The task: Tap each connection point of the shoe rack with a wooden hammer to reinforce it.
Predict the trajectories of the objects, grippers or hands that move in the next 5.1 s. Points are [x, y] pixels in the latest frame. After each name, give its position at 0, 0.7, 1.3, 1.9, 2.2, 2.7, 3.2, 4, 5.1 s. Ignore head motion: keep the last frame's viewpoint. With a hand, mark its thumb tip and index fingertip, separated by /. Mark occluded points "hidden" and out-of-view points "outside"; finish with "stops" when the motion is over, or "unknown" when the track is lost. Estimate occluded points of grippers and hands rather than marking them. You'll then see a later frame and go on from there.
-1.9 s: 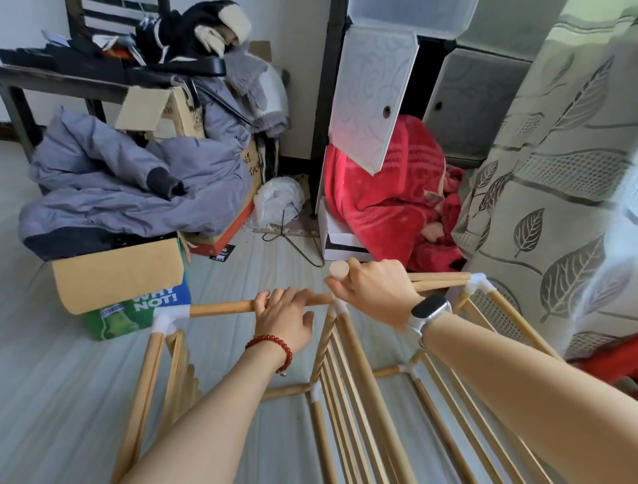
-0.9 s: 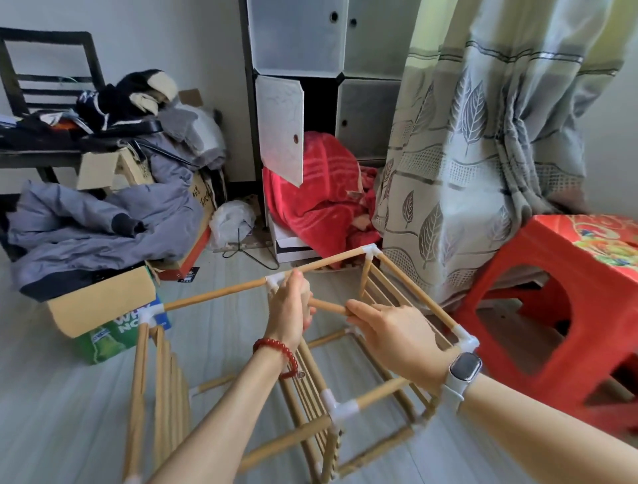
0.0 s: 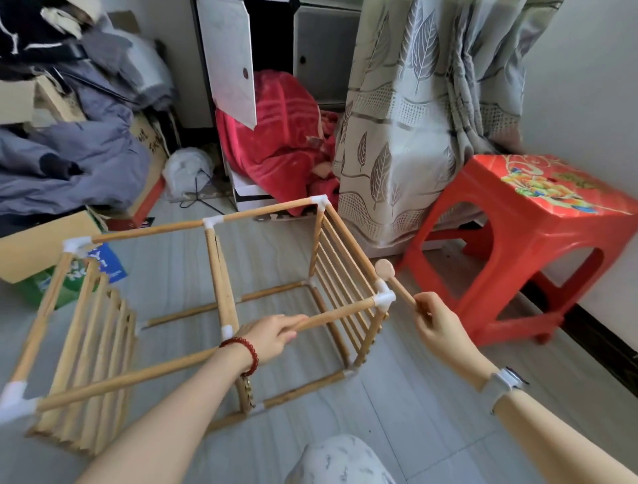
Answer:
wooden slatted shoe rack: [225, 314] [205, 329] [206, 332] [206, 330] [207, 326] [207, 328] [206, 328] [210, 329] [205, 324]
small wooden mallet: [396, 283] [428, 277] [394, 293] [372, 309] [365, 309] [372, 309] [402, 264] [407, 331] [407, 279]
left hand: [296, 328]/[311, 312] [337, 321]/[336, 324] [332, 324]/[334, 327] [331, 324]/[333, 330] [333, 323]/[333, 329] [333, 322]/[334, 328] [334, 325]/[335, 327] [335, 325]/[335, 327] [330, 322]/[331, 324]
right hand: [416, 312]/[410, 306] [425, 308]/[421, 307] [401, 318]/[396, 323] [380, 320]/[372, 284] [363, 307]/[373, 282] [360, 311]/[367, 300] [390, 263]/[404, 256] [367, 306]/[377, 310] [400, 261]/[405, 256]

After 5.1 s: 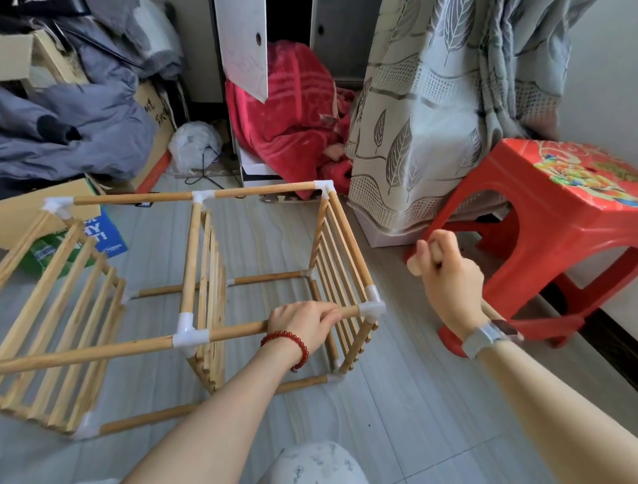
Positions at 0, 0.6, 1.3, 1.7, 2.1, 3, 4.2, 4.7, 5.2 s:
wooden slatted shoe rack: [206, 297] [209, 296] [208, 296] [206, 293] [208, 293] [211, 297] [178, 323] [177, 309] [165, 309]
small wooden mallet: [431, 263] [406, 303] [415, 261] [402, 317] [384, 303] [425, 330] [372, 302] [398, 276] [366, 291]
left hand: [340, 305]/[340, 307] [341, 304]/[342, 308] [342, 306]/[339, 309] [339, 304]/[341, 305] [338, 306]/[340, 305] [342, 307]/[343, 308] [281, 374]/[284, 373] [343, 292]/[325, 245] [280, 342]/[303, 289]
right hand: [424, 243]/[430, 238] [367, 292]/[385, 290] [395, 226]/[397, 245] [366, 308]/[370, 302] [376, 300]/[384, 297] [380, 309]/[382, 288] [378, 300]/[364, 285] [400, 275]/[400, 254] [361, 288]/[367, 273]

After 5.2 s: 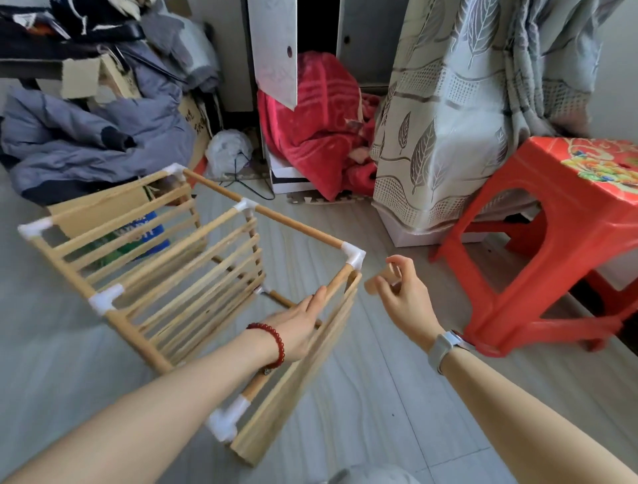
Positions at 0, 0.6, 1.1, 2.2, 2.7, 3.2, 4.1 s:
wooden slatted shoe rack: [204, 294] [168, 312] [171, 308] [166, 306] [168, 302] stops
small wooden mallet: [384, 281] [340, 252] [321, 227] [324, 306] [347, 242] [327, 299] [349, 234]
left hand: [304, 327]/[325, 280] [289, 321]/[284, 329] [293, 319]/[289, 331] [293, 324]/[288, 332] [292, 320]/[287, 329] stops
right hand: [379, 279]/[384, 265] [325, 231]/[341, 233] [312, 216]/[330, 221] [317, 293]/[329, 294] [348, 222]/[360, 221] [327, 282]/[335, 285] [339, 231]/[351, 228]

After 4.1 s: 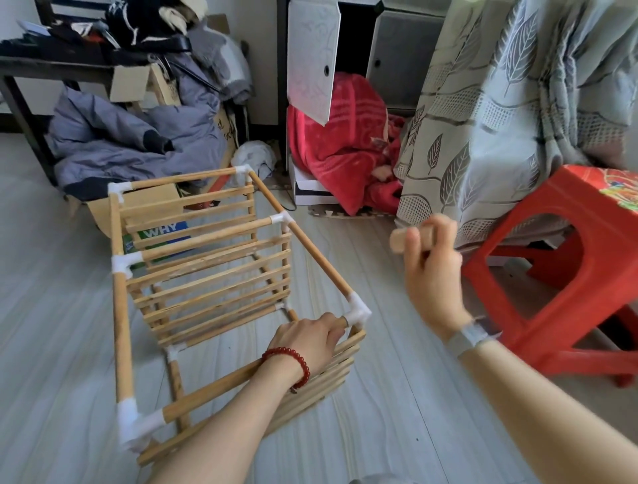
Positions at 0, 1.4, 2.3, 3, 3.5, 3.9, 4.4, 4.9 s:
wooden slatted shoe rack: [221, 291] [238, 299] [313, 237] [289, 234] [282, 231] [290, 225] [280, 203] [276, 207]
small wooden mallet: [411, 239] [408, 308] [397, 124] [378, 157] [365, 161] [378, 166] [406, 70] [397, 36]
left hand: [339, 320]/[332, 328] [321, 285]/[306, 288] [358, 156]/[335, 101] [260, 141]/[265, 131] [260, 146]/[257, 154] [297, 129]/[268, 150] [350, 109]/[350, 114] [348, 120]/[347, 130]
right hand: [402, 236]/[412, 234] [397, 258]/[401, 271] [396, 110]/[403, 95] [363, 90]/[368, 87] [336, 88]/[341, 110] [343, 109]/[340, 140] [400, 62]/[405, 66] [396, 9]/[406, 17]

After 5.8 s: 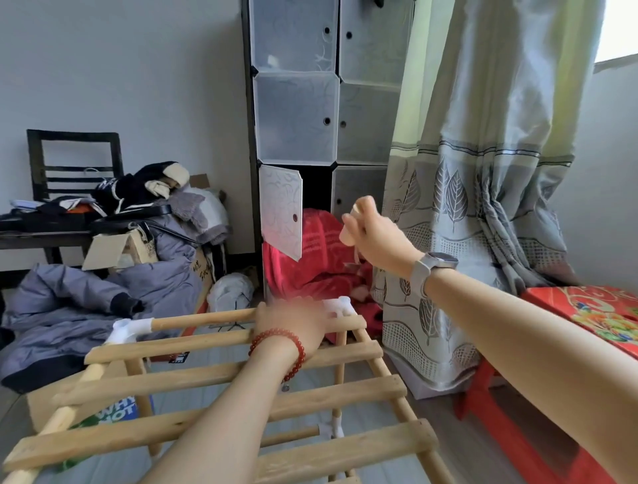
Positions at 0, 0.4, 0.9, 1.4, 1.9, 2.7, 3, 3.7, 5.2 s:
wooden slatted shoe rack: [244, 404] [248, 405] [245, 419] [220, 421] [223, 426] [246, 449] outside outside outside
small wooden mallet: [353, 230] [321, 264] [181, 286] [109, 274] [120, 315] [217, 274] [328, 354] [596, 306] [307, 425]
left hand: [313, 305]/[313, 307] [306, 309]/[303, 314] [125, 329]/[101, 337] [103, 339]/[120, 360] [83, 351]/[106, 364] [178, 330]/[183, 314] outside/[329, 444] [422, 439]/[387, 380] outside/[163, 441]
right hand: [348, 215]/[358, 216] [309, 254]/[322, 254] [170, 273]/[188, 273] [95, 255]/[116, 259] [107, 303]/[128, 301] [205, 256]/[222, 262] [315, 324]/[333, 332] [601, 252]/[614, 266] [282, 409]/[303, 396]

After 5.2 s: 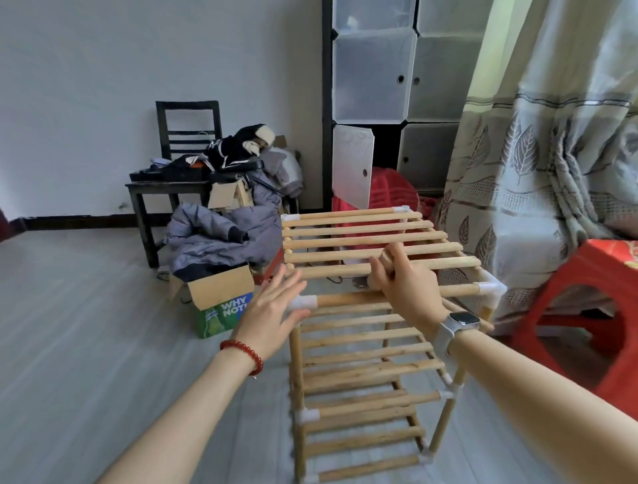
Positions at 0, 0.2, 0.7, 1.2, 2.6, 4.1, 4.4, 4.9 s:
wooden slatted shoe rack: [369, 329] [373, 321] [379, 302] [376, 307] [385, 296] [375, 346] [363, 342] [352, 341]
small wooden mallet: [385, 269] [393, 258] [351, 260] [358, 204] [456, 354] [351, 373] [288, 318] [276, 360]
left hand: [307, 308]/[306, 273] [341, 293]/[335, 256] [358, 297]/[339, 243] [357, 305]/[338, 247] [359, 288]/[362, 301] [276, 365]/[263, 354] [269, 382]/[272, 381] [268, 382]/[267, 384]
right hand: [371, 258]/[382, 257] [384, 234]/[394, 242] [333, 246]/[346, 247] [346, 186]/[360, 187] [399, 333]/[392, 324] [320, 344]/[330, 339] [256, 310]/[269, 306] [243, 350]/[261, 341]

